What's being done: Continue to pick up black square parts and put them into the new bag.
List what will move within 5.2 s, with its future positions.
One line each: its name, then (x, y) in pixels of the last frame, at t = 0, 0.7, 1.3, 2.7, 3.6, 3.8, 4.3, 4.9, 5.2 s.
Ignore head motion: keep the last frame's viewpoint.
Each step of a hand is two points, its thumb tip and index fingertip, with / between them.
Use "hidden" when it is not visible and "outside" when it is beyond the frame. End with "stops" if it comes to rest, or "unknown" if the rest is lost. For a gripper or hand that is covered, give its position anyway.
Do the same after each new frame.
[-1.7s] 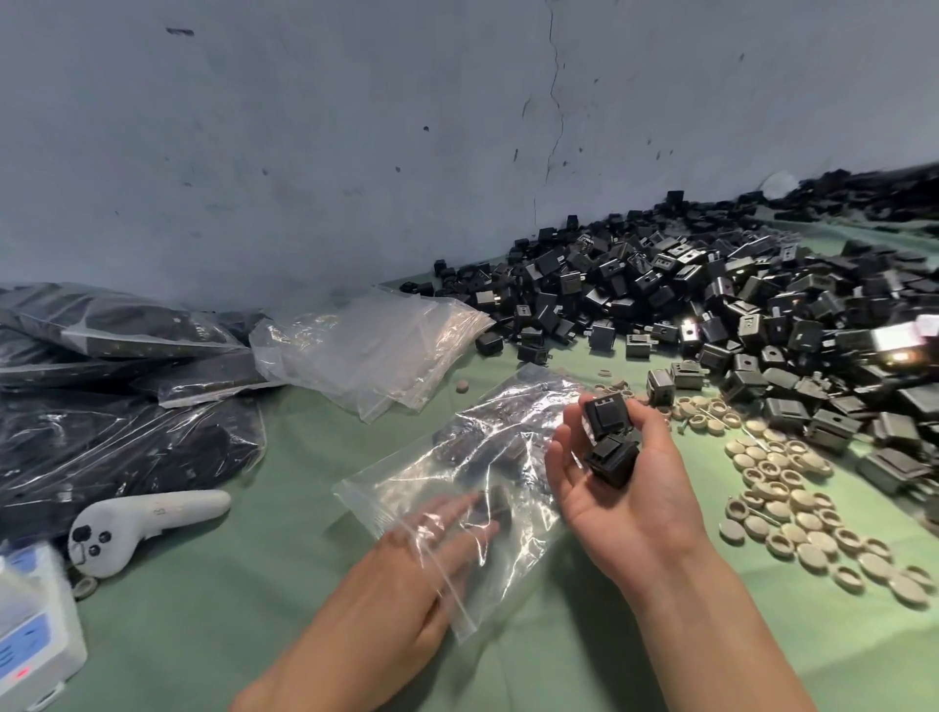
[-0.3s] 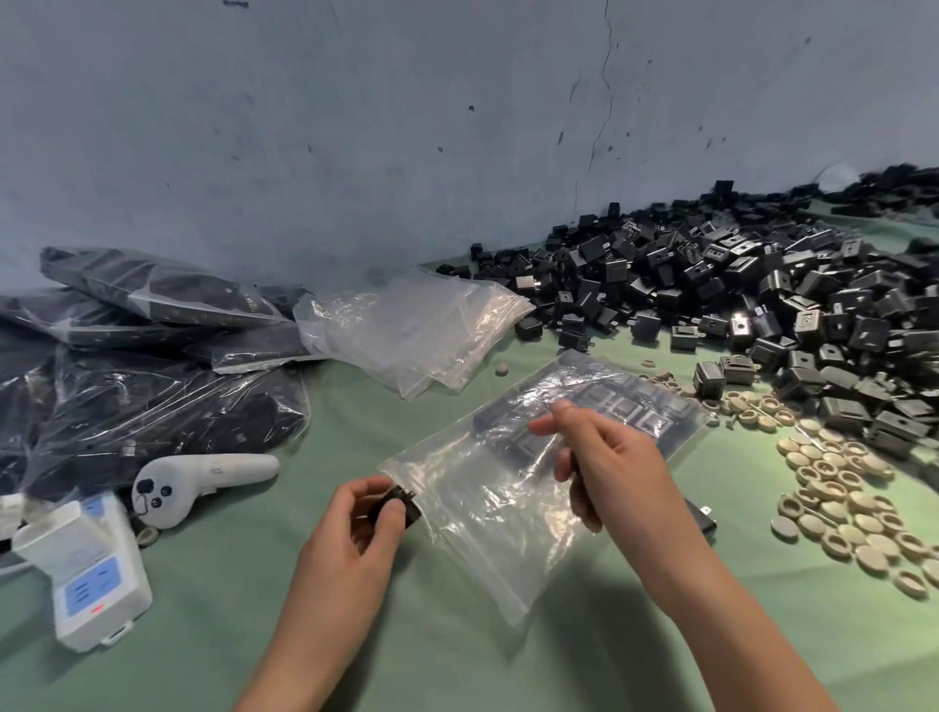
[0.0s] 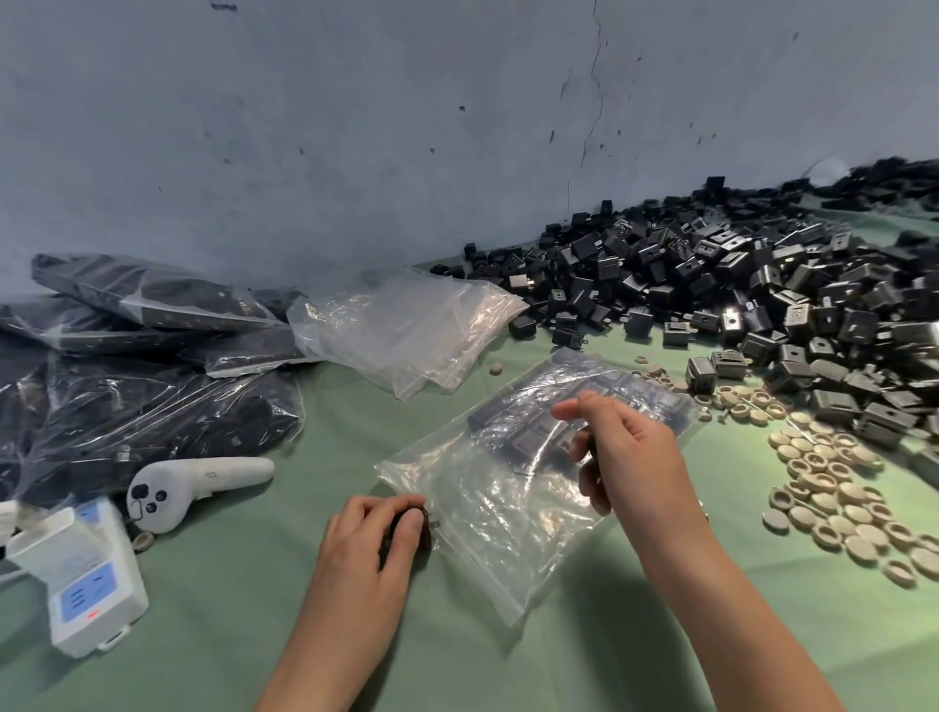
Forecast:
clear zip bag of black parts: (531, 470) (531, 470) (522, 457) (525, 466) (531, 449) (528, 456) (564, 437) (536, 446) (536, 446)
black square part: (408, 529) (486, 525) (557, 461) hidden hidden hidden hidden hidden hidden
black square part: hidden hidden (643, 434) (445, 544) (575, 502) (573, 504) (579, 504) (579, 504) hidden
left hand: (419, 519)/(433, 506) (459, 574)/(473, 540) (536, 498)/(550, 469) (434, 564)/(459, 531) (576, 526)/(585, 487) (564, 524)/(574, 482) unknown
right hand: (583, 393)/(548, 417) (594, 394)/(556, 408) (640, 392)/(611, 386) (567, 404)/(541, 393) (627, 419)/(612, 408) (621, 425)/(605, 414) (431, 506)/(416, 455) (634, 386)/(620, 353) (782, 379)/(769, 358)

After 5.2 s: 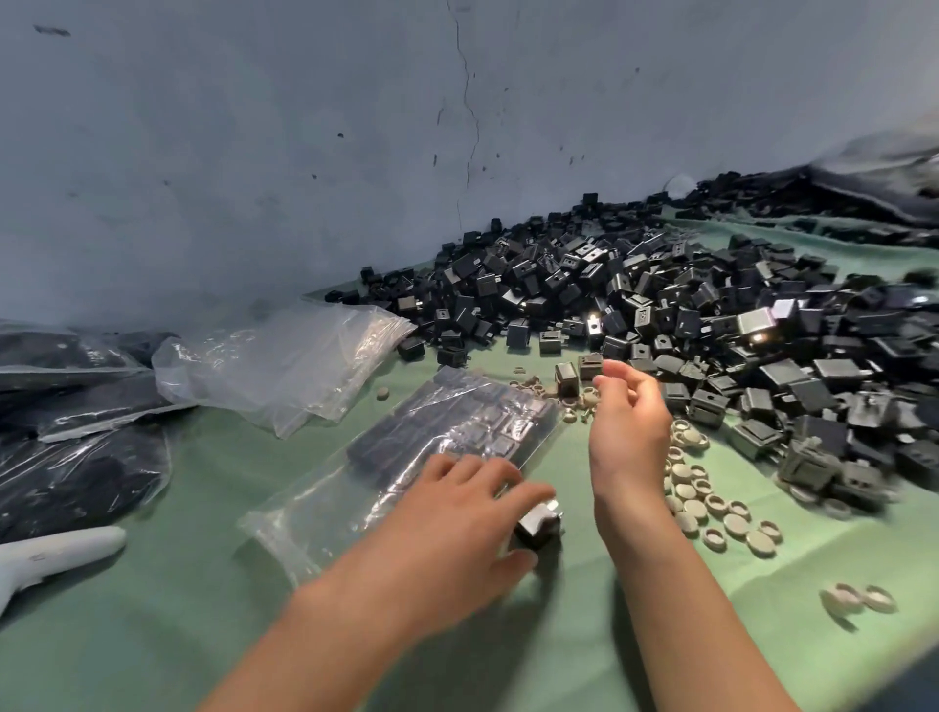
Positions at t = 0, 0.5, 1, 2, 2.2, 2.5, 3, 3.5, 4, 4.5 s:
handful of black square parts: hidden (590, 356) (632, 350) (584, 377) (551, 426) (552, 471) (568, 506) (566, 474) (534, 427) (522, 425)
black square part: hidden hidden hidden hidden hidden (424, 402) (249, 576) (273, 583) (283, 581) (334, 548)
left hand: (539, 538)/(559, 474) (603, 365)/(582, 343) (654, 355)/(630, 322) (598, 323)/(577, 330) (595, 415)/(562, 398) (466, 399)/(422, 362) (287, 563)/(271, 538) (307, 582)/(283, 548) (309, 604)/(273, 592) (322, 643)/(348, 591)
right hand: (612, 379)/(602, 361) (688, 377)/(685, 363) (729, 372)/(724, 355) (642, 373)/(600, 363) (587, 404)/(540, 394) (576, 430)/(548, 413) (590, 463)/(557, 439) (584, 432)/(552, 413) (551, 390)/(521, 377) (539, 386)/(509, 373)

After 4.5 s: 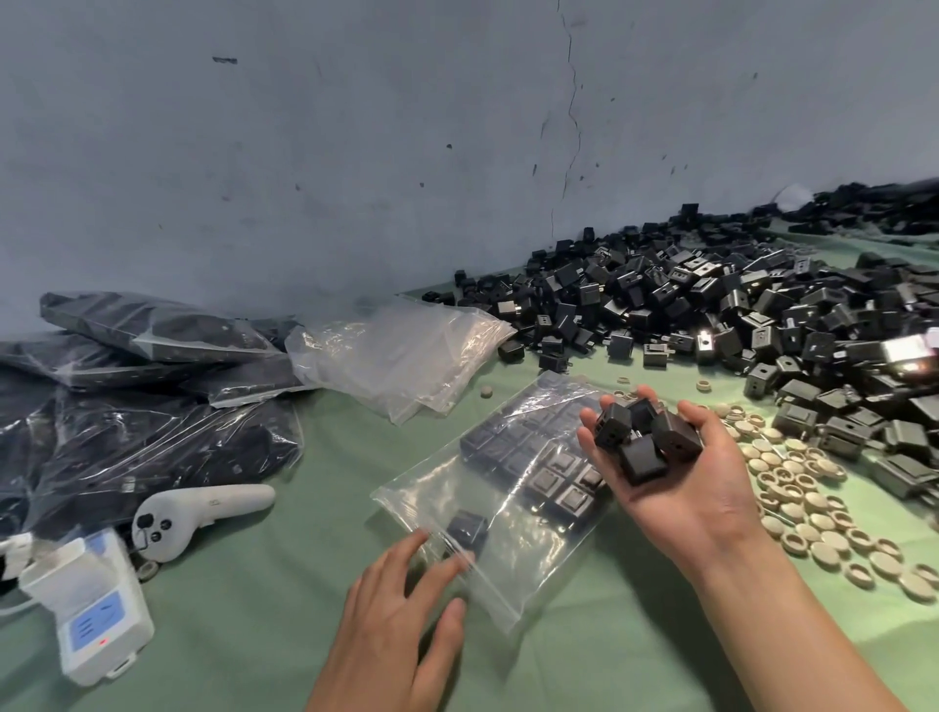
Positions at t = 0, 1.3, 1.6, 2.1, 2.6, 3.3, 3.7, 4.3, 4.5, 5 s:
handful of black square parts: (644, 436) (648, 433) (637, 432) (629, 434) (635, 433) (601, 448) (605, 448) (618, 445) stops
black square part: (467, 530) (452, 491) (438, 466) (444, 469) (453, 463) hidden hidden hidden hidden hidden
black square part: hidden hidden hidden hidden hidden (557, 438) (494, 457) (448, 541) (453, 530) (463, 483)
left hand: (460, 615)/(476, 572) (481, 532)/(487, 495) (484, 527)/(488, 477) (475, 525)/(481, 489) (468, 511)/(471, 475) (565, 450)/(562, 435) (498, 462)/(483, 441) (433, 589)/(446, 579) (456, 593)/(471, 552) (484, 522)/(491, 484)
right hand: (666, 399)/(632, 383) (668, 395)/(636, 382) (656, 392)/(622, 379) (646, 393)/(614, 381) (652, 393)/(621, 380) (606, 404)/(576, 395) (606, 407)/(576, 396) (626, 404)/(595, 392) stops

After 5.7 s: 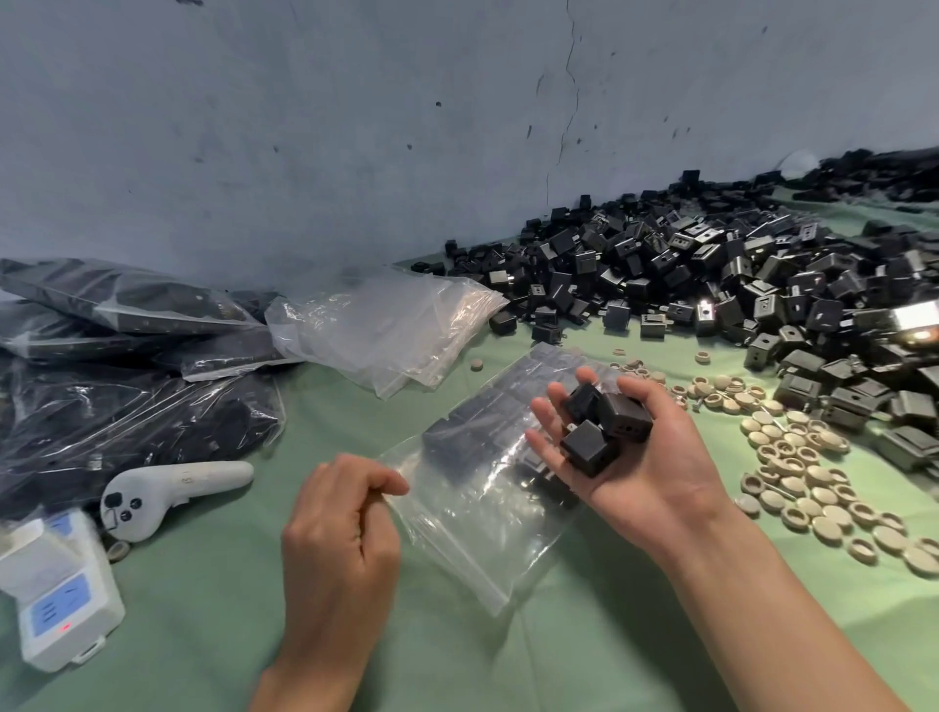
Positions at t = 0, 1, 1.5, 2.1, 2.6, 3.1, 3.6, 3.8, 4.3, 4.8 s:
clear zip bag of black parts: (487, 467) (487, 467) (487, 467) (487, 467) (497, 458) (499, 459) (517, 462) (517, 462) (517, 462) (494, 486)
handful of black square parts: (605, 423) (604, 421) (616, 423) (621, 421) (631, 421) (616, 431) hidden hidden hidden hidden
black square part: (588, 448) (412, 521) (426, 529) (480, 520) (507, 502) hidden hidden hidden hidden hidden
black square part: hidden hidden hidden hidden hidden hidden (427, 500) (424, 519) (442, 543) (476, 523)
black square part: hidden hidden hidden hidden hidden hidden (500, 515) (521, 519) hidden hidden
left hand: (364, 502)/(400, 490) (409, 519)/(403, 517) (422, 523)/(433, 528) (450, 556)/(470, 527) (503, 556)/(515, 502) (486, 523)/(500, 467) (453, 536)/(422, 485) (442, 552)/(421, 499) (442, 566)/(439, 524) (458, 521)/(457, 547)
right hand: (608, 378)/(577, 370) (586, 381)/(587, 374) (600, 385)/(598, 378) (607, 382)/(604, 374) (617, 384)/(614, 374) (598, 389)/(596, 379) (436, 485)/(431, 494) (472, 477)/(466, 475) (553, 485)/(551, 460) (577, 479)/(566, 471)

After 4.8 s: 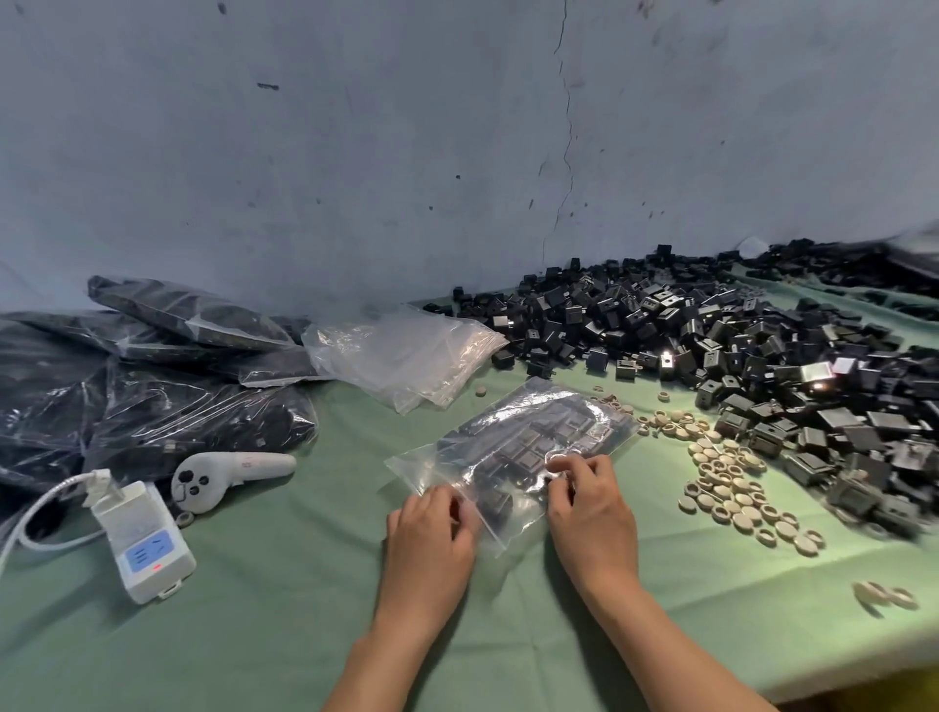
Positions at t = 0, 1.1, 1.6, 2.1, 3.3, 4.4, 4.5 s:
black square part: hidden (543, 470) (480, 491) (444, 533) (483, 512) hidden hidden
left hand: (470, 502)/(469, 520) (419, 506)/(443, 506) (487, 494)/(477, 480) (464, 513)/(453, 517) (476, 527)/(487, 496) (480, 551)/(507, 533) (484, 549)/(513, 526)
right hand: (561, 476)/(553, 471) (527, 487)/(536, 444) (483, 514)/(507, 458) (592, 486)/(602, 449) (570, 491)/(567, 453) (554, 503)/(540, 493) (550, 506)/(535, 493)

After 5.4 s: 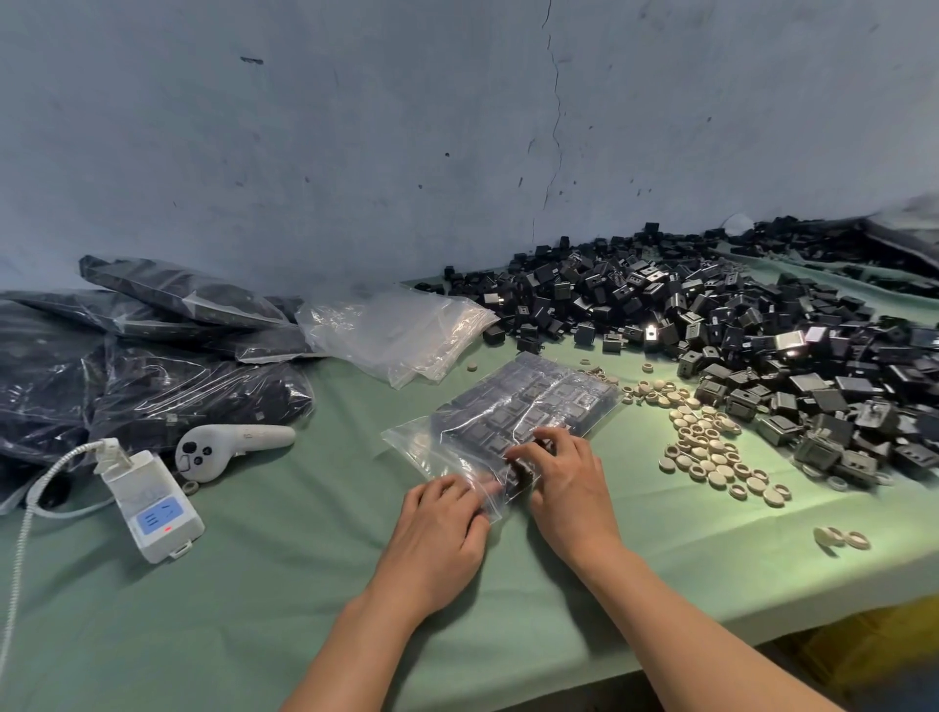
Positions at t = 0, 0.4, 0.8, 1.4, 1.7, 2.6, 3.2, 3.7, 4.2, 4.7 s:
handful of black square parts: hidden hidden hidden hidden (796, 430) (682, 372) (506, 467) (541, 441) (574, 427) (579, 426)
black square part: hidden hidden hidden hidden hidden hidden (462, 460) (388, 468) (441, 489) (430, 464)
left hand: (480, 507)/(501, 476) (484, 508)/(502, 465) (480, 496)/(504, 472) (397, 445)/(422, 496) (407, 446)/(426, 496) (417, 444)/(435, 496) (470, 462)/(468, 437) (399, 466)/(382, 463) (455, 482)/(447, 485) (460, 478)/(449, 453)
right hand: (536, 479)/(509, 447) (562, 469)/(547, 437) (555, 460)/(543, 441) (716, 424)/(756, 392) (750, 436)/(793, 436) (670, 354)/(674, 357) (499, 427)/(465, 454) (534, 407)/(508, 419) (576, 392)/(550, 400) (581, 390)/(555, 401)

